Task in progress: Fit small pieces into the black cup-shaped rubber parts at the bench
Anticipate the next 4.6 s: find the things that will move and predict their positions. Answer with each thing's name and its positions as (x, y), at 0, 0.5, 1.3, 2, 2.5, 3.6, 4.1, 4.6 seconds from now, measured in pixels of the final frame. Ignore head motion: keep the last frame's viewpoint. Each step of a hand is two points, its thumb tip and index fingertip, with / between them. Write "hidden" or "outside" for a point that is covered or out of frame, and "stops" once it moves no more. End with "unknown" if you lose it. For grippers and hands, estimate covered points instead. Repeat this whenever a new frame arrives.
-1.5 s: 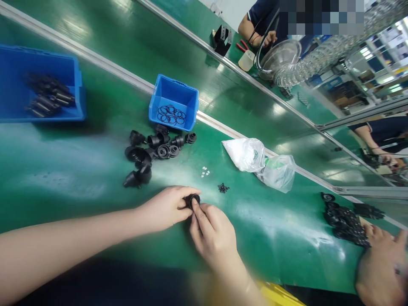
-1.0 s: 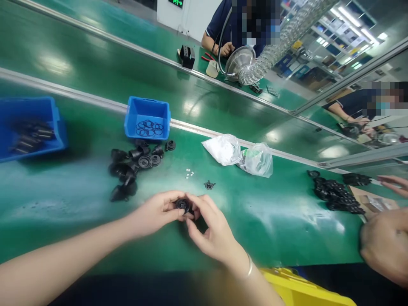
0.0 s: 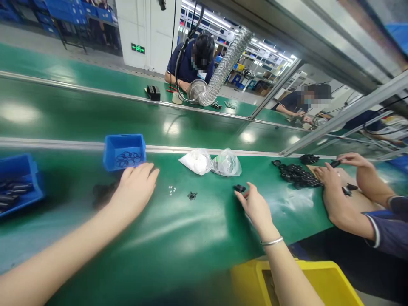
black cup-shaped rubber part: (240, 190) (273, 177) stops
black cup-shaped rubber part: hidden hidden (157, 216) (158, 210) (158, 211) (180, 219) stops
left hand: (154, 182)/(159, 174) (157, 180)/(160, 184) (159, 222)/(159, 214) (149, 205)/(159, 206) (161, 217)/(163, 208) (180, 225)/(186, 210) (183, 222)/(184, 210) (182, 223)/(185, 211)
right hand: (236, 191)/(243, 184) (172, 197)/(171, 196) (172, 213)/(169, 214) (171, 212)/(170, 215) (171, 212)/(170, 214) (183, 224)/(176, 222) (199, 200)/(197, 200) (188, 209)/(186, 212)

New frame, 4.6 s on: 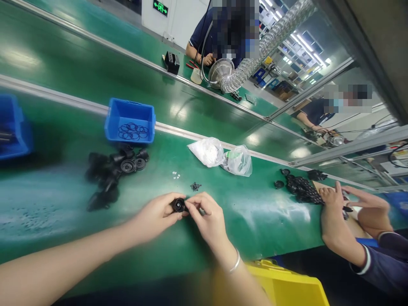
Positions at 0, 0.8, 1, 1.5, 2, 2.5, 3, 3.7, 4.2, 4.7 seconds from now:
black cup-shaped rubber part: (178, 205) (177, 203) (176, 203) (176, 203) (178, 204) (177, 211) (242, 190) hidden hidden hidden
left hand: (183, 214)/(187, 203) (177, 213)/(184, 200) (177, 212)/(185, 200) (175, 212)/(184, 199) (181, 205)/(186, 197) (180, 206)/(184, 199) (161, 173)/(162, 160) (153, 163)/(154, 166) (169, 203)/(174, 192) (164, 184)/(173, 194)
right hand: (191, 201)/(189, 204) (182, 216)/(174, 203) (180, 218)/(174, 201) (180, 218)/(173, 202) (193, 211)/(187, 197) (180, 221)/(176, 202) (237, 192)/(244, 188) (191, 193)/(188, 190) (183, 176)/(182, 177) (184, 177)/(182, 179)

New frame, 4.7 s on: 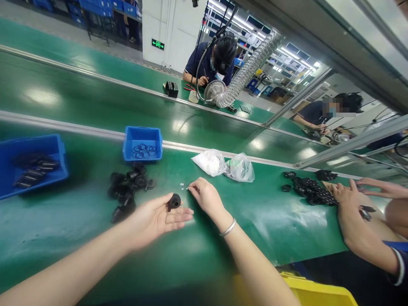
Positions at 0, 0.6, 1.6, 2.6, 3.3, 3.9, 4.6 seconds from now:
black cup-shaped rubber part: (174, 201) (178, 208) (181, 217) stops
left hand: (175, 194)/(183, 203) (185, 209)/(182, 207) (178, 222)/(187, 207) (188, 224)/(190, 210) (188, 225)/(190, 211) (188, 224)/(190, 211) (184, 223)/(190, 215)
right hand: (191, 187)/(190, 190) (199, 204)/(197, 208) (186, 222)/(181, 217) (210, 196)/(206, 195) (208, 196)/(205, 195) (210, 196)/(209, 198) (186, 217)/(183, 217)

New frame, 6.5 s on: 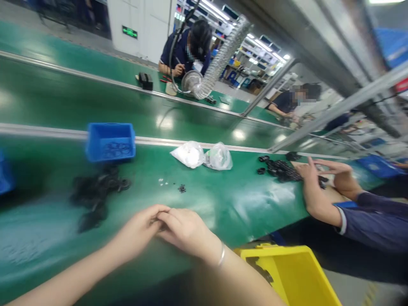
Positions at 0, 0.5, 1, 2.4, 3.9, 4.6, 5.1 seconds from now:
black cup-shaped rubber part: (162, 224) (240, 181) hidden hidden hidden hidden hidden
black cup-shaped rubber part: hidden hidden hidden (138, 205) (145, 211) stops
left hand: (164, 220)/(172, 214) (133, 190)/(136, 181) (132, 190)/(138, 185) (159, 210)/(164, 200) (160, 220)/(168, 206) stops
right hand: (157, 234)/(157, 217) (239, 181)/(241, 179) (201, 182)/(199, 179) (174, 200)/(172, 202) (163, 218)/(156, 215) (173, 188)/(171, 190) (163, 213)/(157, 210)

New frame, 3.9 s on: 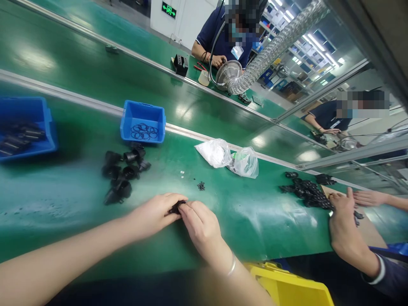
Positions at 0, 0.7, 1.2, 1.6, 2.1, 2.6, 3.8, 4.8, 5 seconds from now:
black cup-shaped rubber part: (178, 207) (177, 204) (178, 205) (178, 202) (178, 203) hidden hidden (293, 201) (293, 201)
left hand: (181, 215)/(190, 202) (185, 213)/(186, 201) (181, 213)/(186, 201) (180, 211)/(185, 197) (181, 212)/(186, 198) (183, 205)/(186, 202) (155, 172)/(154, 159) (177, 180)/(180, 190) (180, 185)/(181, 193)
right hand: (185, 214)/(177, 209) (197, 185)/(194, 187) (184, 208)/(178, 204) (184, 216)/(175, 199) (184, 217)/(175, 200) (178, 220)/(176, 199) (219, 194)/(214, 196) (190, 202)/(187, 205) (191, 202)/(191, 207)

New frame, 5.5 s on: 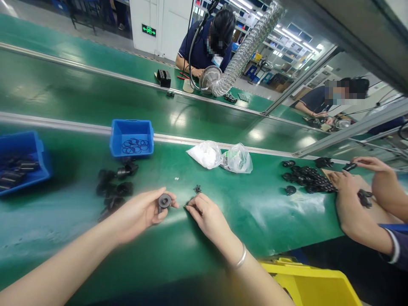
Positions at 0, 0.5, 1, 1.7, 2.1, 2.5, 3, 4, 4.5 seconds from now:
black cup-shaped rubber part: (164, 201) (169, 205) (173, 208) (175, 214) (175, 215) (176, 213) (176, 212) (172, 208) (172, 208)
left hand: (166, 189)/(176, 198) (177, 199)/(178, 203) (185, 213)/(183, 207) (174, 222)/(183, 207) (173, 222)/(185, 207) (182, 221)/(184, 209) (183, 220)/(185, 208) (177, 218)/(182, 203) (179, 214)/(183, 204)
right hand: (190, 206)/(189, 210) (193, 212)/(193, 216) (194, 212)/(193, 216) (181, 221)/(174, 215) (180, 222)/(173, 219) (205, 196)/(204, 193) (194, 209)/(190, 207) (181, 223)/(170, 207) (189, 217)/(182, 199)

